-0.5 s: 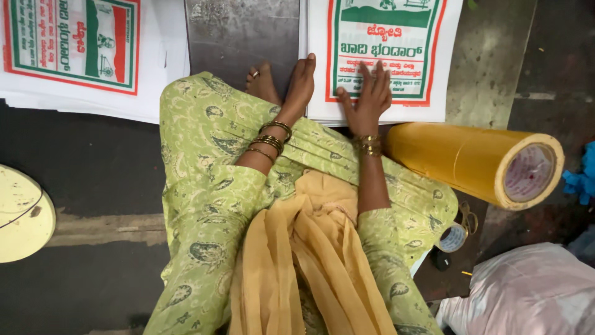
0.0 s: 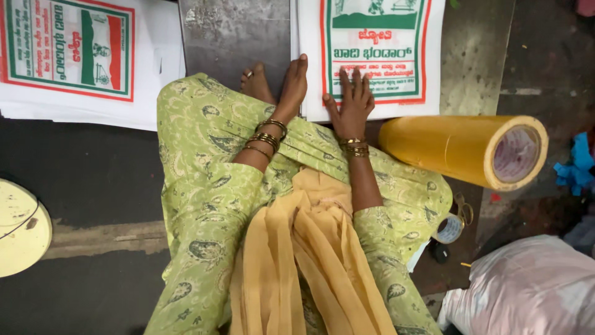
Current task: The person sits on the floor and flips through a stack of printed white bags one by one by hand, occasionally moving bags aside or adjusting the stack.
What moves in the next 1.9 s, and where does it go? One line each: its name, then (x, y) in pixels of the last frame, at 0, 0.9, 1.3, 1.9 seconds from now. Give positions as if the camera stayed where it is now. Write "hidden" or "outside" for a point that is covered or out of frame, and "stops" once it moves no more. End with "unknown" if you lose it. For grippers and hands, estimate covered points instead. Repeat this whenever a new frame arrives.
white bag with red and green print: (375, 43) (377, 21) hidden hidden
white bag with red and green print: hidden hidden (373, 29) (380, 17)

